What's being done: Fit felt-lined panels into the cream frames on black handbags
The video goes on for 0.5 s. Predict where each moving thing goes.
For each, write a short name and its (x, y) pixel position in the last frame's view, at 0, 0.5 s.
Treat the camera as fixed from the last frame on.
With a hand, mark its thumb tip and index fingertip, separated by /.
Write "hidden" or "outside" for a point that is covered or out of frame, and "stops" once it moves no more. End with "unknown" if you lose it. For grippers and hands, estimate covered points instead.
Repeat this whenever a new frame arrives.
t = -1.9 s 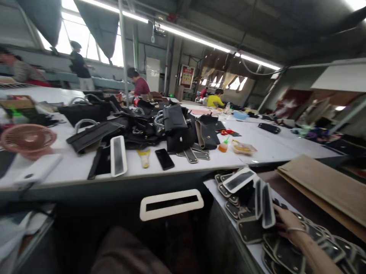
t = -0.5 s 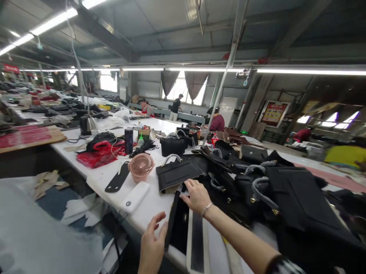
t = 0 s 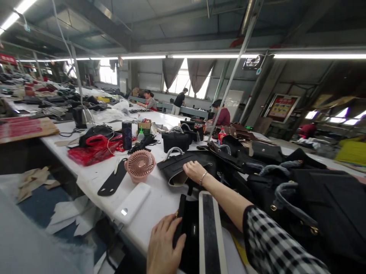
black handbag shell with handle: (184, 167) (211, 151)
left hand: (182, 235)/(183, 219) (183, 222)/(176, 203)
right hand: (186, 170)/(186, 167) (241, 127)/(237, 134)

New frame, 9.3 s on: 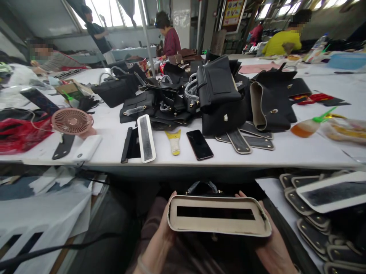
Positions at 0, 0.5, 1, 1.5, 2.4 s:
cream slotted frame insert: (217, 215) (208, 217) (216, 215) (218, 216) (209, 215)
left hand: (180, 194)/(184, 201) (174, 198)/(178, 195) (165, 203)/(173, 195) (167, 203)/(174, 194) (168, 200)/(175, 193)
right hand: (258, 201)/(242, 195) (262, 202)/(241, 195) (264, 206)/(247, 197) (262, 205)/(247, 197) (265, 209)/(248, 200)

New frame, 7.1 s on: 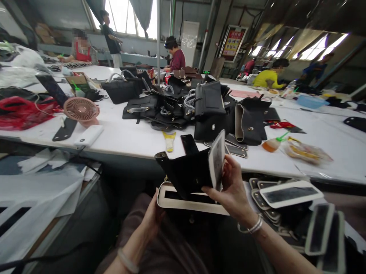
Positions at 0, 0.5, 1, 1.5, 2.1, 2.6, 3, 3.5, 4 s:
black handbag shell with handle: (190, 218) (186, 214) (179, 214) (180, 216) (180, 207) (188, 210) (188, 205) (188, 204) (201, 207)
cream slotted frame insert: (189, 200) (175, 199) hidden hidden hidden hidden hidden hidden hidden
felt-lined panel with black divider: (207, 166) (196, 188) (193, 198) (196, 204) (194, 195) stops
left hand: (159, 189)/(167, 189) (163, 188)/(172, 189) (164, 188)/(173, 191) (165, 189)/(174, 194) (164, 189)/(170, 192) (161, 190)/(167, 191) (161, 190)/(166, 190) (163, 212)/(163, 207) (170, 211)/(176, 208)
right hand: (205, 183)/(222, 155) (208, 203)/(200, 173) (201, 211)/(189, 189) (196, 211)/(187, 196) (192, 200)/(187, 191) (196, 208)/(188, 188) (198, 205)/(189, 191) stops

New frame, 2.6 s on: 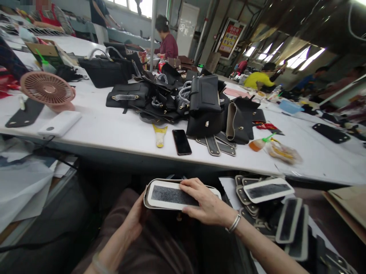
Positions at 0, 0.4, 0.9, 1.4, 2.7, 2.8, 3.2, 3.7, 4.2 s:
black handbag shell with handle: (180, 217) (180, 213) (181, 213) (197, 219) (167, 218) (167, 217) (160, 211) (161, 212) (165, 211)
left hand: (149, 189)/(155, 189) (149, 189)/(154, 188) (150, 214)/(150, 209) (158, 213)/(165, 210) (141, 198)/(139, 185) (138, 194)/(138, 185) (145, 185)/(162, 187) (143, 187)/(159, 190) (142, 188)/(158, 190)
right hand: (186, 209)/(178, 188) (188, 205)/(179, 191) (187, 205)/(179, 191) (186, 206)/(180, 192) (165, 200)/(156, 197) (165, 201)/(156, 197) (162, 201)/(151, 198) (159, 203)/(149, 201) (158, 201)/(148, 200)

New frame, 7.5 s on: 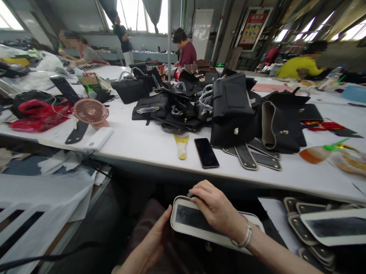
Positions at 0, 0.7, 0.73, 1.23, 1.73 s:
black handbag shell with handle: (208, 247) (194, 252) (194, 253) (194, 249) (188, 249)
right hand: (192, 199)/(186, 199) (191, 228)/(179, 215) (191, 228)/(178, 214) (196, 228)/(185, 223) (187, 228)/(177, 223)

